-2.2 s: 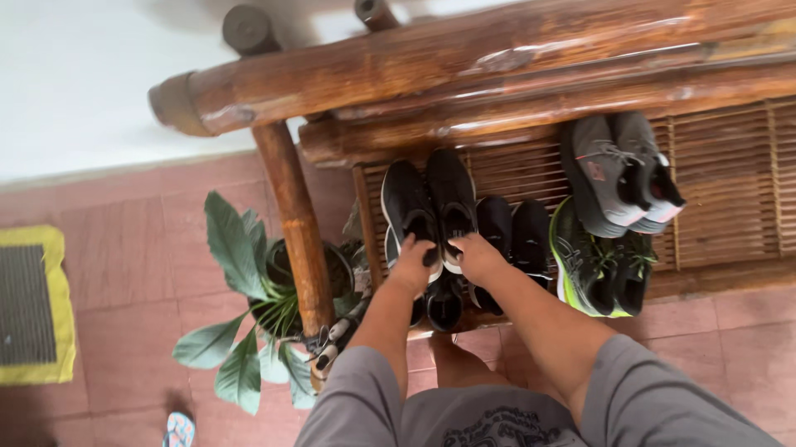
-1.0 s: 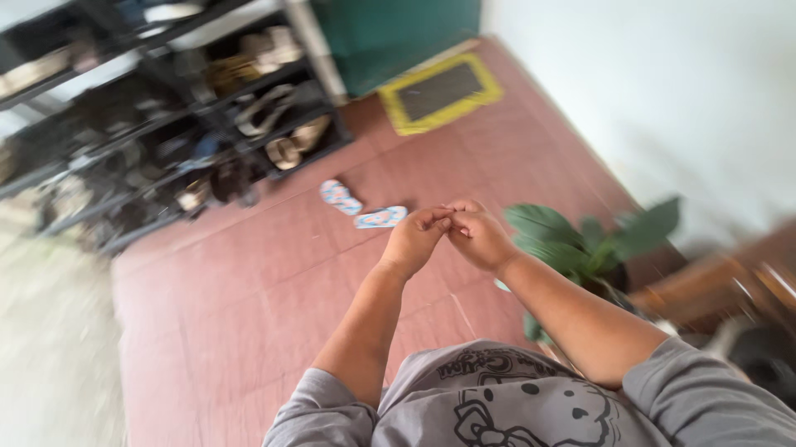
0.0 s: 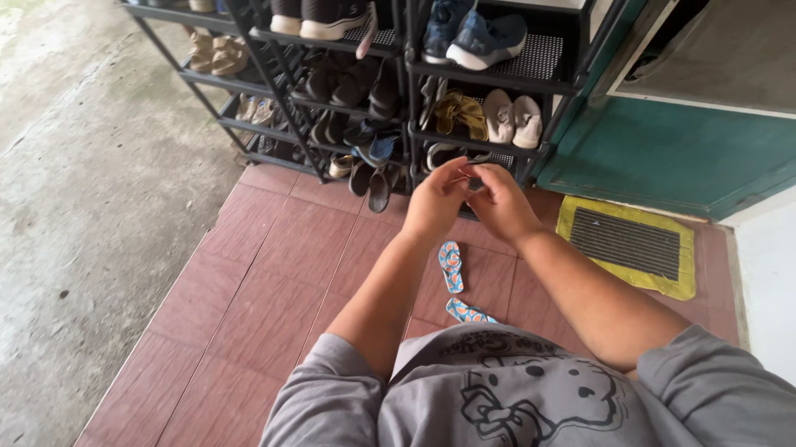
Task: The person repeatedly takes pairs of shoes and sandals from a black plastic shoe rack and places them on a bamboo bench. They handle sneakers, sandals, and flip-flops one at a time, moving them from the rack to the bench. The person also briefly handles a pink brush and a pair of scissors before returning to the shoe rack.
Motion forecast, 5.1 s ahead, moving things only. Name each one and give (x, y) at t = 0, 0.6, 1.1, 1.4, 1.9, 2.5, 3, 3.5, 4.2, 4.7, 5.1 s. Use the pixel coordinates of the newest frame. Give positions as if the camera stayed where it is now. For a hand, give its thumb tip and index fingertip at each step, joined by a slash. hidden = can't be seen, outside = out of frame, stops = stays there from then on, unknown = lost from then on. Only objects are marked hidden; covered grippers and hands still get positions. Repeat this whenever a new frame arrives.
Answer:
navy blue sneaker with white sole: (440, 31) (440, 31) (423, 58) (431, 62) (457, 50) (470, 117) (518, 233) (592, 391) outside outside outside
navy blue sneaker with white sole: (486, 40) (486, 40) (474, 70) (479, 75) (500, 79) (508, 153) (542, 279) outside outside outside outside
left hand: (465, 186)/(466, 161) (439, 58)/(442, 45) (428, 47)/(425, 16) (426, 42)/(430, 25) (438, 41)/(441, 29) (466, 106)/(469, 79) (509, 240)/(534, 216) (572, 402)/(616, 406) outside outside outside
right hand: (467, 192)/(463, 169) (444, 61)/(448, 42) (440, 36)/(462, 3) (451, 40)/(470, 20) (468, 83)/(480, 74) (522, 127)/(526, 131) (544, 270)/(557, 270) outside outside outside outside

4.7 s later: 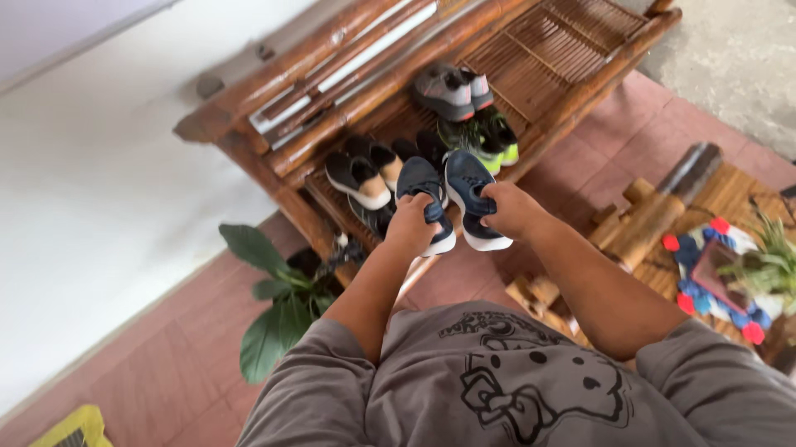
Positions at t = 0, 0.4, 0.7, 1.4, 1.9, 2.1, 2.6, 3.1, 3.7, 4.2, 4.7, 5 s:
navy blue sneaker with white sole: (424, 202) (429, 130) (417, 104) (391, 93) (413, 105) (413, 105) hidden hidden hidden hidden hidden hidden
navy blue sneaker with white sole: (476, 200) (466, 116) (449, 83) (412, 64) (438, 81) (438, 81) hidden hidden hidden hidden hidden hidden
left hand: (436, 227)/(432, 200) (442, 155)/(434, 136) (432, 128)/(422, 114) (426, 135)/(417, 127) (374, 177)/(364, 174) (343, 254)/(324, 254) outside outside outside outside outside outside
right hand: (484, 223)/(484, 198) (475, 153)/(472, 133) (460, 125)/(453, 110) (432, 129)/(421, 121) (373, 185)/(362, 184) (344, 257)/(327, 260) outside outside outside outside outside outside

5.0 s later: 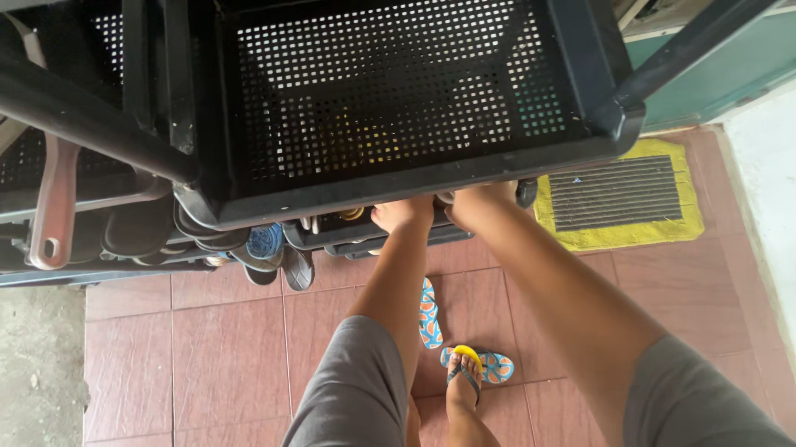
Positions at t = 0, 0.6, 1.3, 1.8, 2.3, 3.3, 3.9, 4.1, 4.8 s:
pair of gold thong sandals: (371, 211) (380, 209) (398, 193) (408, 190) (409, 202) (374, 231) (525, 438) outside outside
pair of beige slip-on shoes: (479, 192) (475, 188) (483, 215) (477, 208) (482, 203) (469, 300) outside outside outside
left hand: (419, 180)/(398, 179) (397, 176)/(367, 169) (388, 138)/(383, 135) (396, 155)/(392, 154) (398, 193)/(397, 182) (339, 243)/(353, 232) (469, 405)/(502, 387) outside outside
right hand: (451, 205)/(457, 171) (468, 168)/(474, 157) (467, 235)/(471, 236) (472, 224)/(476, 224) (483, 218)/(500, 209) (475, 322)/(478, 321) outside outside outside

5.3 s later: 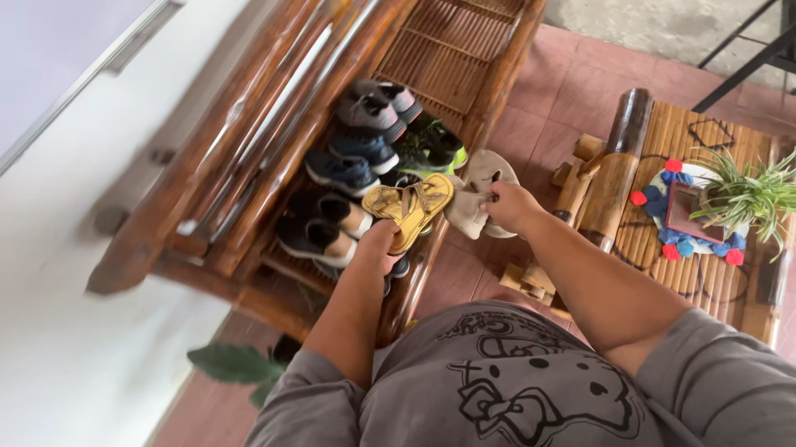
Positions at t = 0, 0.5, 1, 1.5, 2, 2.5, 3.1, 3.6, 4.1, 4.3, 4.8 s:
pair of gold thong sandals: (409, 209) (433, 138) (437, 85) (424, 77) (424, 77) hidden hidden hidden hidden hidden hidden
pair of beige slip-on shoes: (483, 194) (492, 119) (480, 66) (460, 63) (460, 63) hidden hidden hidden hidden hidden hidden
left hand: (394, 226)/(397, 220) (425, 161)/(426, 160) (441, 108)/(438, 106) (442, 113)/(437, 119) (411, 150)/(408, 148) (377, 326)/(361, 326) outside outside outside outside outside
right hand: (481, 207)/(487, 196) (491, 129)/(496, 124) (488, 90)/(489, 88) (462, 114)/(457, 110) (413, 131)/(404, 134) (381, 312)/(374, 318) outside outside outside outside outside

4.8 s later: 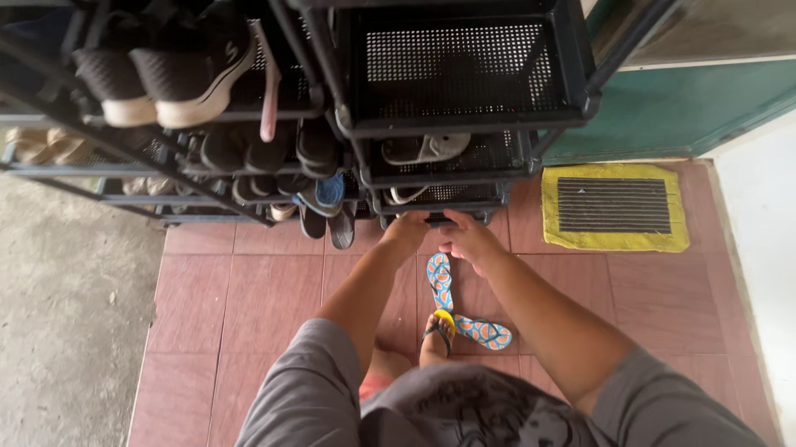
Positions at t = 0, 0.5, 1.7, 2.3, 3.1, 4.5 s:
gray slide sandal with black footbed: (427, 149) hidden (471, 222) (469, 230) (520, 312) outside
gray slide sandal with black footbed: hidden hidden hidden hidden (461, 262) outside
left hand: (427, 228)/(427, 217) (399, 170)/(396, 162) (410, 161)/(397, 161) (427, 155)/(415, 148) (437, 278)/(450, 269) outside
right hand: (444, 233)/(448, 216) (455, 234)/(451, 231) (473, 246)/(469, 247) (477, 259)/(474, 260) (495, 353)/(493, 347) outside

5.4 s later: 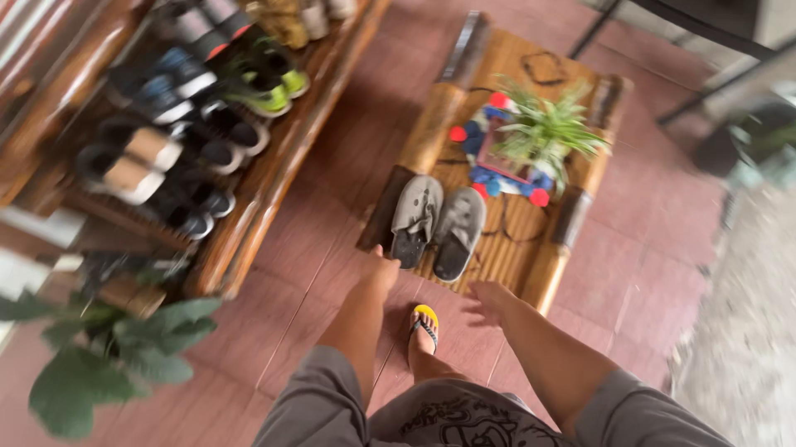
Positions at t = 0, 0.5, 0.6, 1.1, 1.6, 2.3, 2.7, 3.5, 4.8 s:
left hand: (396, 260)/(383, 244) (323, 339)/(323, 333) (286, 386)/(289, 377) outside outside outside outside outside outside
right hand: (468, 283)/(465, 288) (364, 306)/(366, 306) (328, 331)/(332, 332) outside outside outside outside outside outside

